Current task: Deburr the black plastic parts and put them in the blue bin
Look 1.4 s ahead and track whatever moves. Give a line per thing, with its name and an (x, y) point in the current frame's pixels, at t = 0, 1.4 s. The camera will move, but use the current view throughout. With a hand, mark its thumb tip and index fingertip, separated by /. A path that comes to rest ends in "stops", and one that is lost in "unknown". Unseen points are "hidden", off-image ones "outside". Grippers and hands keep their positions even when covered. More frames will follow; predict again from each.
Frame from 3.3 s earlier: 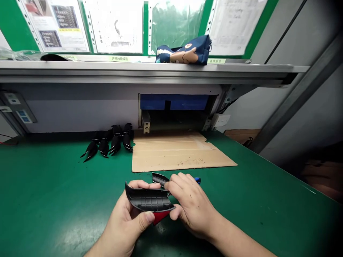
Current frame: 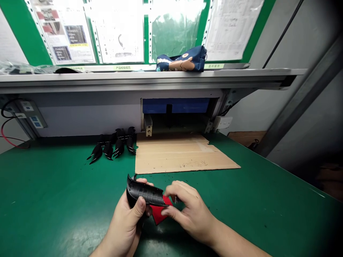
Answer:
small curved black plastic part: (146, 193) (151, 201)
left hand: (145, 193)/(143, 181) (150, 208)/(148, 189)
right hand: (165, 208)/(166, 200) (174, 218)/(172, 209)

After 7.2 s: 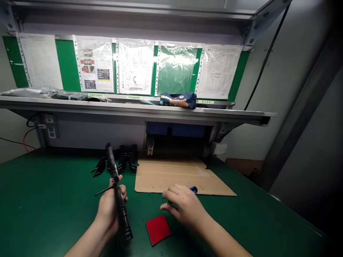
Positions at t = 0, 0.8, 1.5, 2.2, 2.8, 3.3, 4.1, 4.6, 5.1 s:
blue utility knife: (192, 190) (198, 199) stops
red sanding pad: (158, 230) (160, 204) (150, 213) (159, 205) (156, 208) (164, 199) (162, 194) stops
black molded sprue with attached parts: (164, 173) (130, 213) (134, 220) (137, 217) (137, 220) (141, 219) (153, 240) (158, 232) (166, 246)
right hand: (165, 203)/(167, 202) (160, 213)/(154, 199) (155, 223)/(146, 212) (162, 203)/(158, 202) (160, 209)/(153, 211) (161, 209)/(154, 209) outside/(152, 239) (159, 241)/(156, 229) outside/(162, 256)

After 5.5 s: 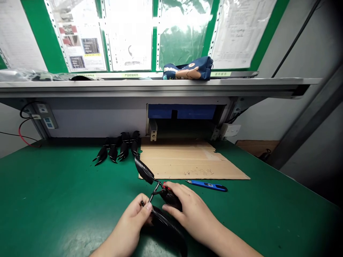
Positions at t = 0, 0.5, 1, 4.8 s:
black molded sprue with attached parts: (156, 201) (156, 205) (163, 225) hidden
left hand: (152, 200)/(148, 211) (145, 195)/(142, 206) (148, 202)/(142, 219) (155, 216)/(167, 216)
right hand: (167, 202)/(165, 186) (176, 227)/(170, 213) (172, 233)/(166, 206) (165, 223)/(155, 190)

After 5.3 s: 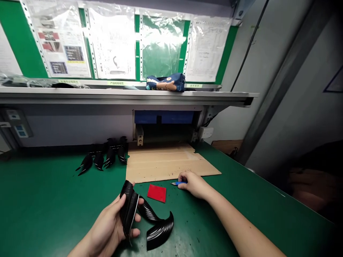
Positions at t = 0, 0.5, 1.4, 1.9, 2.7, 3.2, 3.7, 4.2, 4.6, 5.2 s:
blue utility knife: (181, 183) (157, 194) (177, 193) (176, 197) (176, 193) (177, 193) (173, 200) (168, 209) (169, 212) (166, 205)
large curved black plastic part: (129, 208) (132, 221) (140, 230) (143, 231) (136, 219) (137, 220) (142, 221) (140, 216) (140, 217) (137, 216)
left hand: (128, 194)/(132, 187) (140, 207)/(143, 224) (144, 220)/(147, 238) (146, 224)/(147, 240) (138, 207)/(143, 208) (142, 209)/(145, 218) (145, 212)/(148, 223) (142, 208)/(145, 216) (144, 209)/(148, 215) (141, 204)/(146, 214)
right hand: (180, 185)/(181, 182) (156, 194)/(152, 192) (148, 222)/(158, 213) (150, 234)/(163, 225) (145, 220)/(149, 205) (142, 220)/(152, 210) (152, 223)/(158, 235) (155, 211)/(159, 216) (155, 219)/(148, 219) (150, 223)/(156, 209)

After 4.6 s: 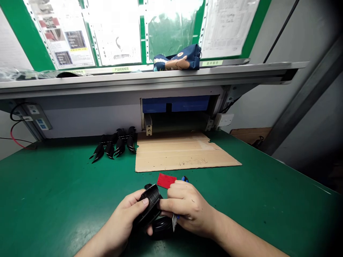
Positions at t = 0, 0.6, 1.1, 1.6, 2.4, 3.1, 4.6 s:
blue utility knife: (180, 203) (176, 195) (195, 184) (194, 193) (167, 199) hidden hidden
left hand: (152, 197)/(157, 204) (149, 193)/(154, 202) (149, 195)/(158, 199) (151, 197)/(159, 203) (148, 196)/(157, 192) (146, 196)/(156, 191) unknown
right hand: (164, 208)/(157, 207) (159, 213)/(166, 198) (156, 205)/(165, 197) (154, 210)/(169, 211) (157, 211)/(160, 200) (159, 203)/(165, 210) unknown

